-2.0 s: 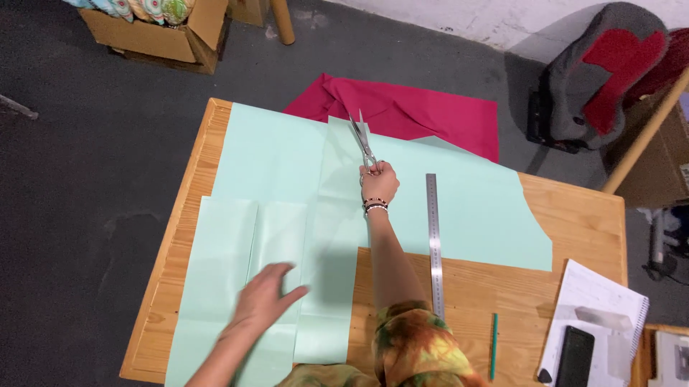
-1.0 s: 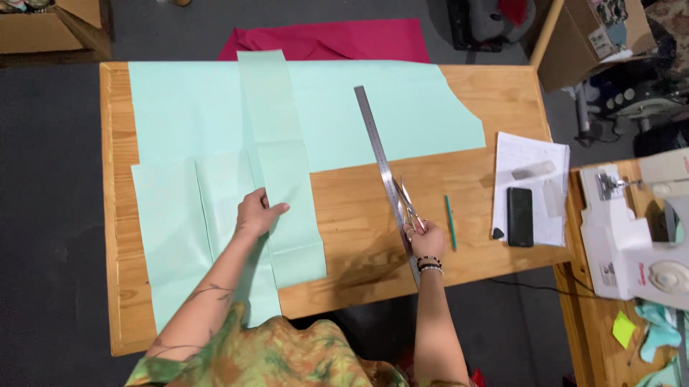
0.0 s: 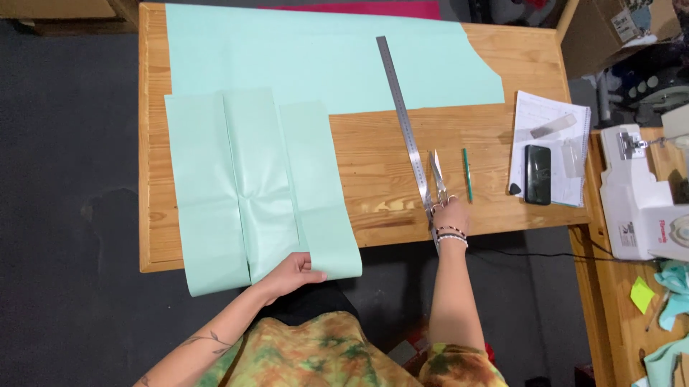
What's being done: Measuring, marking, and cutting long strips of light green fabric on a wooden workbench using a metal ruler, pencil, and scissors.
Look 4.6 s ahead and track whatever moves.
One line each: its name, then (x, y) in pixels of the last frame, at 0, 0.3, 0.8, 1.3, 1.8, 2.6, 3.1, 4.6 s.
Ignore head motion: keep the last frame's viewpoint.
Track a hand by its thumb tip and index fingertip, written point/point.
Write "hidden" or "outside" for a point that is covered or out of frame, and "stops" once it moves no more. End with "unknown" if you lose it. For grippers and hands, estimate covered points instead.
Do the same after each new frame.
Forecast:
long light green fabric strip: (320, 199) (320, 211) (323, 222) (322, 223) (321, 213) (316, 203) (325, 181) (292, 193)
black smartphone: (537, 174) (537, 174) (537, 174) (537, 174) (537, 174) (537, 174) (537, 174) (558, 176)
left hand: (328, 278)/(330, 266) (333, 291)/(335, 274) (330, 306)/(336, 279) (331, 300)/(324, 305) (328, 283)/(333, 273) (313, 234)/(298, 232) (316, 196)/(303, 205) (278, 199)/(267, 193)
right hand: (438, 205)/(443, 206) (449, 208)/(454, 204) (447, 202)/(450, 202) (414, 183)/(419, 186) (417, 166)/(422, 172) (432, 186)/(429, 183) (492, 172)/(488, 174) (542, 189)/(575, 184)

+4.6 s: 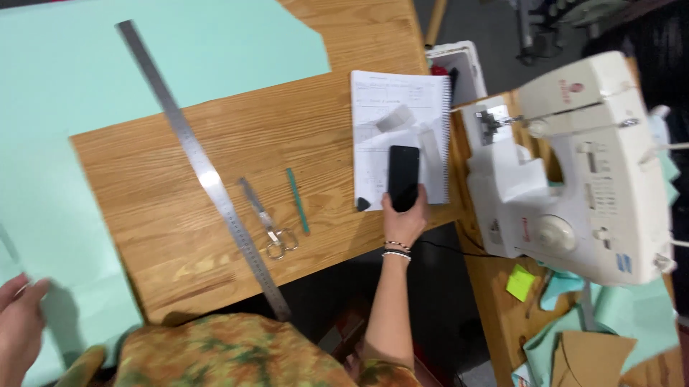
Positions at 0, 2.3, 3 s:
shorter steel ruler: (205, 172) (197, 160) (256, 168)
long light green fabric strip: (70, 263) (17, 337) outside
left hand: (44, 281)/(29, 274) outside outside
right hand: (386, 196)/(421, 185) (240, 255)/(257, 243) (281, 299)/(295, 279)

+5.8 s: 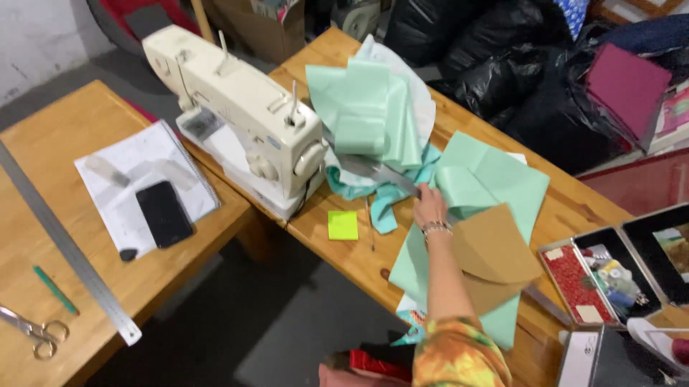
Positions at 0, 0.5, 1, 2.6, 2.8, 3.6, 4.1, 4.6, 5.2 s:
metal scissors: (24, 326) (24, 326) (24, 326) (24, 326) (24, 326) outside outside outside outside
long steel ruler: (415, 188) (452, 106) hidden outside outside stops
right hand: (420, 202)/(419, 189) (456, 131)/(452, 117) unknown

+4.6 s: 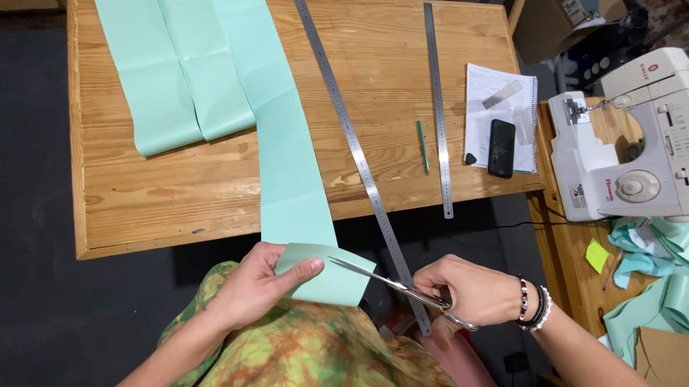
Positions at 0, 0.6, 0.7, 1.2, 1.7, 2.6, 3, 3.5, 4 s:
metal scissors: (398, 287) (394, 288) (394, 288) (396, 284) (395, 283) (377, 272) (387, 264) (404, 238) (424, 218)
long light green fabric strip: (286, 156) (284, 156) (285, 157) (285, 158) (286, 156) (288, 157) (299, 149) (318, 130) (334, 119)
left hand: (320, 265)/(309, 291) (315, 266)/(307, 287) (315, 266)/(298, 291) (317, 266)/(312, 287) (318, 262)/(311, 280) (332, 260)/(332, 271) (345, 251)/(345, 262) (377, 229)/(336, 223) (393, 216)/(382, 220)
right hand: (428, 351)/(451, 292) (428, 344)/(453, 297) (431, 335)/(454, 299) (424, 337)/(459, 293) (417, 336)/(457, 294) (403, 316)/(432, 285) (409, 314)/(440, 276) (424, 287)/(451, 244) (446, 259)/(466, 232)

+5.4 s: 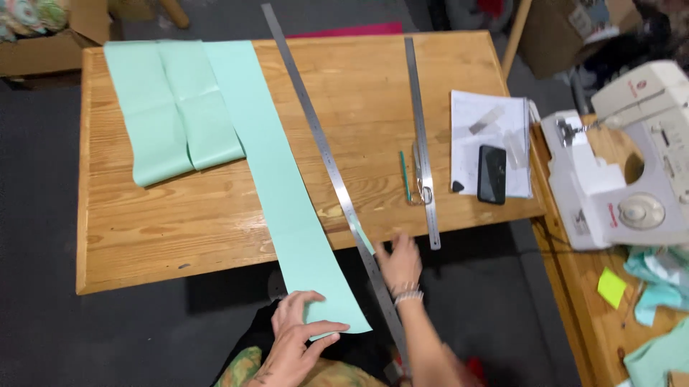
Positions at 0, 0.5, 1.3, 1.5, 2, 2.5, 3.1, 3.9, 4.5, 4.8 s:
long steel ruler: (342, 196) (368, 233) (331, 271) (329, 274) (329, 275) (329, 279) (327, 281) (327, 283) (325, 277) (324, 276)
long light green fabric strip: (285, 199) (285, 194) (292, 228) (293, 236) (296, 251) (298, 263) (298, 268) (298, 269) (296, 264) (295, 263)
left hand: (339, 333)/(349, 329) (343, 332)/(344, 318) (336, 334)/(300, 322) (335, 332)/(332, 332) (335, 326)/(342, 331) stops
right hand: (377, 241)/(394, 242) (384, 290)/(389, 304) (356, 354)/(353, 347) (353, 359)/(349, 352) (351, 365)/(348, 364) (350, 367)/(350, 372) (347, 369)/(341, 360) (347, 368)/(342, 360) (348, 368)/(350, 347) (350, 368)/(351, 347)

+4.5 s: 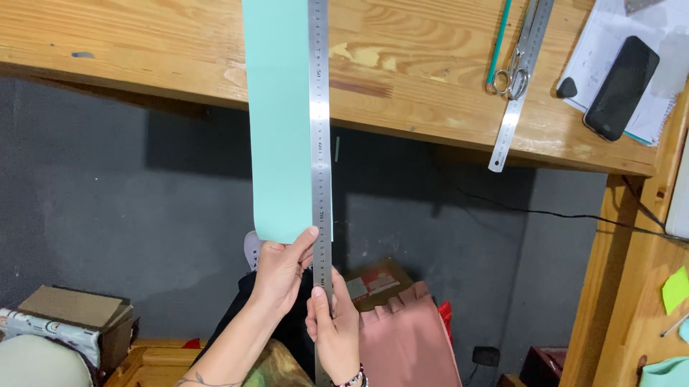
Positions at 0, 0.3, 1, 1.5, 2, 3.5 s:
left hand: (314, 229)/(321, 232) (314, 231)/(322, 232) (312, 230)/(312, 233) (309, 228)/(308, 233) (311, 227)/(308, 219) (311, 226)/(308, 228)
right hand: (318, 288)/(328, 261) (320, 287)/(328, 261) (323, 278)/(326, 255) (319, 247)/(316, 238) (322, 247)/(325, 238) (312, 245)/(314, 239)

